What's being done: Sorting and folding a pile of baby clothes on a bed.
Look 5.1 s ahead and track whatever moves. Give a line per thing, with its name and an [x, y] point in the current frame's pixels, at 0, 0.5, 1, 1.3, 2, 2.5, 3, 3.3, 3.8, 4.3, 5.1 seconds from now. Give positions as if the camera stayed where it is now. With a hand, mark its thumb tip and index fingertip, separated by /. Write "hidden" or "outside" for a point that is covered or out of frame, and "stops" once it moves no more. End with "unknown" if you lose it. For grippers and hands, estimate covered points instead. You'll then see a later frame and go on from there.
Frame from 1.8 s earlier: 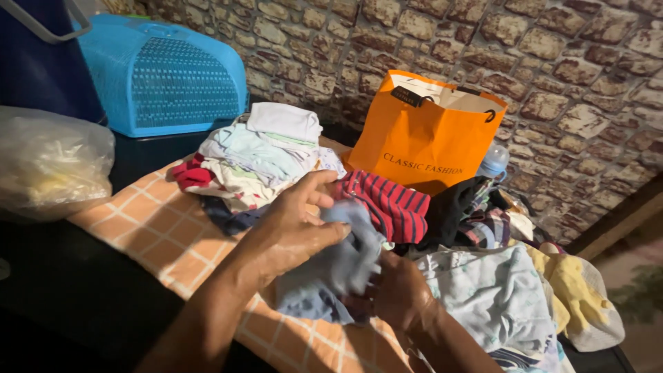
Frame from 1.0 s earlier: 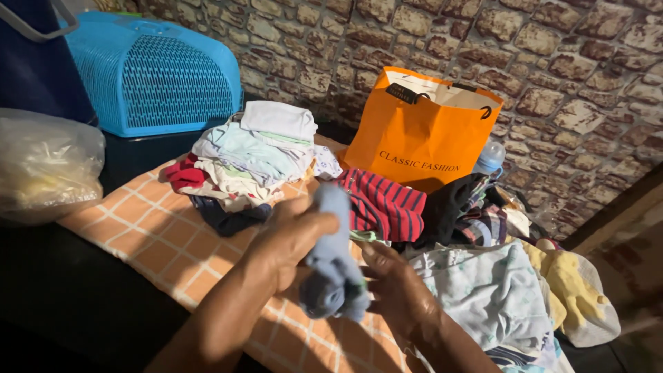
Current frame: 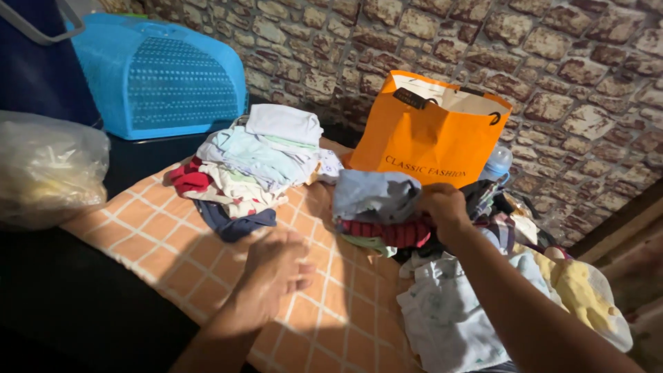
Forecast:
blue-gray baby garment: [377, 197] [357, 193] stops
white baby pants: [284, 122] [284, 122] [284, 122] [278, 121] [291, 214] [339, 251] [366, 240] [339, 291] [342, 285] [337, 273] [328, 257]
white baby garment with green trim: [284, 143] [284, 143] [284, 143] [276, 140] [287, 244] [308, 265] [306, 285] [282, 244] [259, 264] stops
left hand: [305, 250]/[301, 242] [300, 288]/[300, 281] [305, 296]/[304, 292] [310, 300]/[307, 292] [274, 241]/[282, 242] [299, 234]/[304, 231] [298, 251]/[289, 233] [253, 246]/[245, 225] [319, 286]/[326, 253] [338, 191]/[326, 183] [239, 123]/[240, 129]
right hand: [420, 201]/[420, 195] [389, 187]/[396, 171] [309, 155]/[310, 136] [299, 152]/[298, 120] [315, 256]/[313, 243] [377, 264]/[366, 261] [412, 223]/[386, 220] [380, 290]/[383, 260] [365, 271]/[359, 269] [409, 194]/[414, 200] [498, 163]/[488, 168]

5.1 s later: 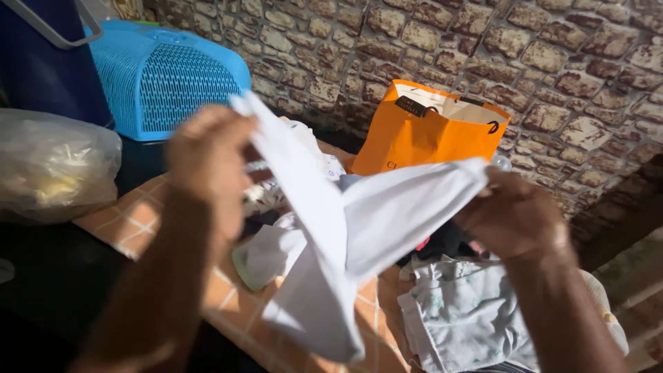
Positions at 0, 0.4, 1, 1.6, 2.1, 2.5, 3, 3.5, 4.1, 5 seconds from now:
white baby pants: [337, 243] [371, 159] [306, 259] [306, 259] [326, 251] [340, 235] [351, 236] [335, 185] [338, 120] [362, 207]
left hand: [254, 120]/[255, 125] [106, 7]/[133, 12] [290, 164]/[280, 147] [312, 335]/[315, 319] [329, 231]/[329, 232] [344, 212]/[348, 154] [387, 196]/[364, 114] [325, 129]/[339, 121] [294, 0]/[295, 7] [430, 48]/[393, 50]
right hand: [496, 164]/[486, 168] [633, 143]/[609, 144] [435, 188]/[406, 187] [334, 291]/[334, 277] [324, 271]/[322, 233] [375, 190]/[370, 157] [385, 196]/[382, 165] [425, 152]/[422, 149] [495, 83]/[506, 71] [484, 16]/[439, 36]

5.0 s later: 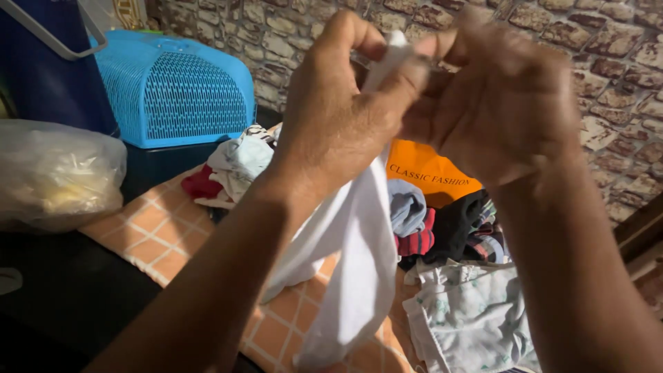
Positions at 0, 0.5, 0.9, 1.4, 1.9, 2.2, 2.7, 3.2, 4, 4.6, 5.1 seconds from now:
white baby pants: [357, 228] [356, 167] [374, 183] [385, 215] [342, 294] [355, 256] [393, 199] [401, 202] stops
white baby garment with green trim: [290, 271] [290, 271] [290, 271] [290, 271] [290, 271] [290, 271] [303, 244] [334, 242] [350, 245] [334, 233] [270, 263]
left hand: [424, 65]/[386, 67] [369, 56]/[382, 26] [384, 151]/[354, 83] [378, 249]/[383, 219] [348, 270]/[367, 252] [308, 225]/[311, 209] [302, 253]/[296, 232] [340, 216]/[343, 210] [358, 203]/[355, 203] [315, 174]/[312, 179] [280, 118]/[280, 127]
right hand: [480, 32]/[433, 53] [424, 122]/[407, 97] [453, 76]/[423, 86] [481, 110]/[431, 110] [355, 268]/[342, 231] [386, 207]/[380, 200] [402, 227]/[416, 193] [356, 259]/[346, 222] [365, 241]/[365, 232] [407, 204]/[400, 199] [402, 250]/[380, 246]

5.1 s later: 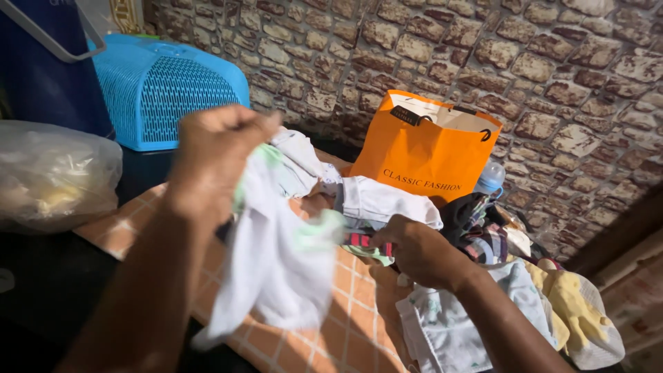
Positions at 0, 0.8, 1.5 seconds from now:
white baby garment with green trim: [275, 249] [363, 230] [340, 285]
left hand: [280, 120]/[280, 129] [351, 210]/[343, 170] [286, 226]/[316, 234]
right hand: [395, 249]/[374, 245] [365, 169]/[358, 160] [392, 221]/[367, 219]

